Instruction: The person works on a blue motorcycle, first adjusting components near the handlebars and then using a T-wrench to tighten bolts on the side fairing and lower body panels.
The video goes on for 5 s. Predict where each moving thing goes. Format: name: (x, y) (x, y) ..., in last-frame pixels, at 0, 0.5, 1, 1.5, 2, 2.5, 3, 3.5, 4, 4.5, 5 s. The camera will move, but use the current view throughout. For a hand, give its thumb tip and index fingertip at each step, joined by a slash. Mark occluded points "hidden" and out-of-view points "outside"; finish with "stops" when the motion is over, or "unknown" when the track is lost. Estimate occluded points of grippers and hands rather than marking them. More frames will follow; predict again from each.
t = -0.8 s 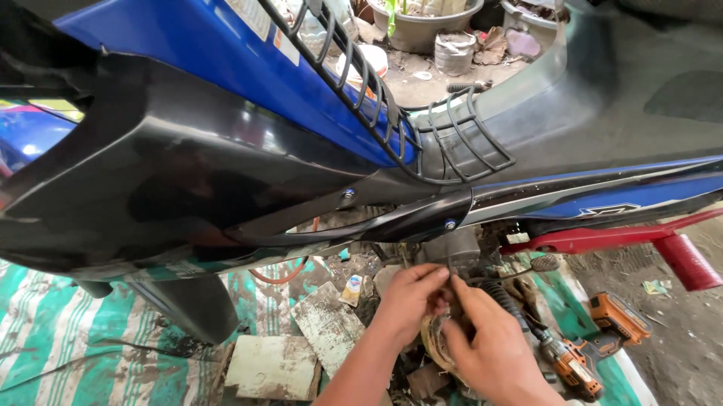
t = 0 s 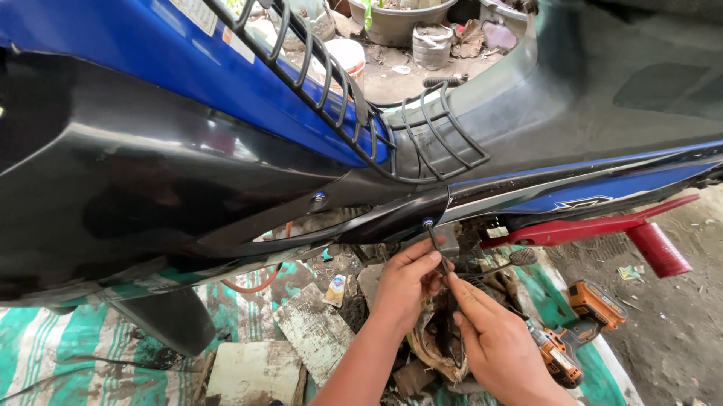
left hand: (438, 255)/(448, 239) (440, 253)/(447, 240) (411, 246)/(402, 257) (387, 243)/(397, 253) (396, 233)/(396, 254) (382, 222)/(379, 222) (382, 222)/(379, 222) (383, 221)/(379, 222) (383, 221)/(382, 220) (383, 220)/(414, 228) (385, 221)/(385, 220)
right hand: (459, 315)/(448, 272) (459, 305)/(448, 258) (443, 311)/(446, 266) (433, 322)/(441, 296) (433, 319)/(450, 294) (446, 309)/(453, 291) (469, 294)/(456, 281) (466, 292)/(449, 282) (461, 289)/(446, 266) (468, 294)/(443, 276) (468, 299)/(463, 294)

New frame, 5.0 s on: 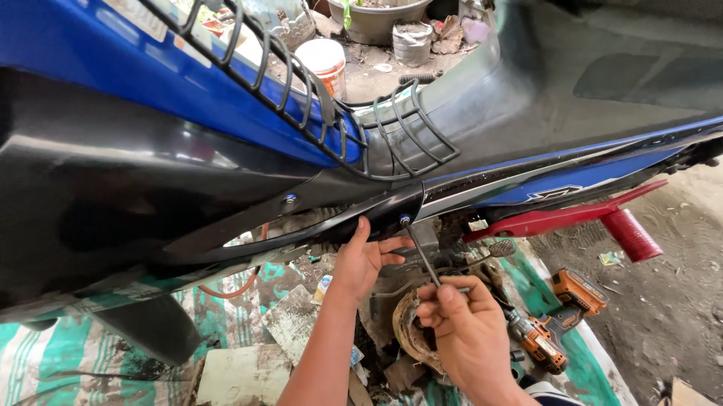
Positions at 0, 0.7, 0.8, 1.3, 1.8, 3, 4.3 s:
dark metal L-shaped hex wrench: (427, 265) (436, 310) (434, 309) (430, 286) (427, 281) (428, 276) hidden
left hand: (363, 219)/(366, 218) (367, 226)/(383, 230) (366, 228)/(382, 231) (365, 236)/(378, 241) (384, 241)/(396, 225) (379, 230)/(396, 216) outside
right hand: (445, 291)/(441, 286) (441, 287)/(427, 277) (440, 279)/(419, 269) (421, 242)/(415, 225) (417, 241)/(408, 236) (417, 241)/(416, 230) outside

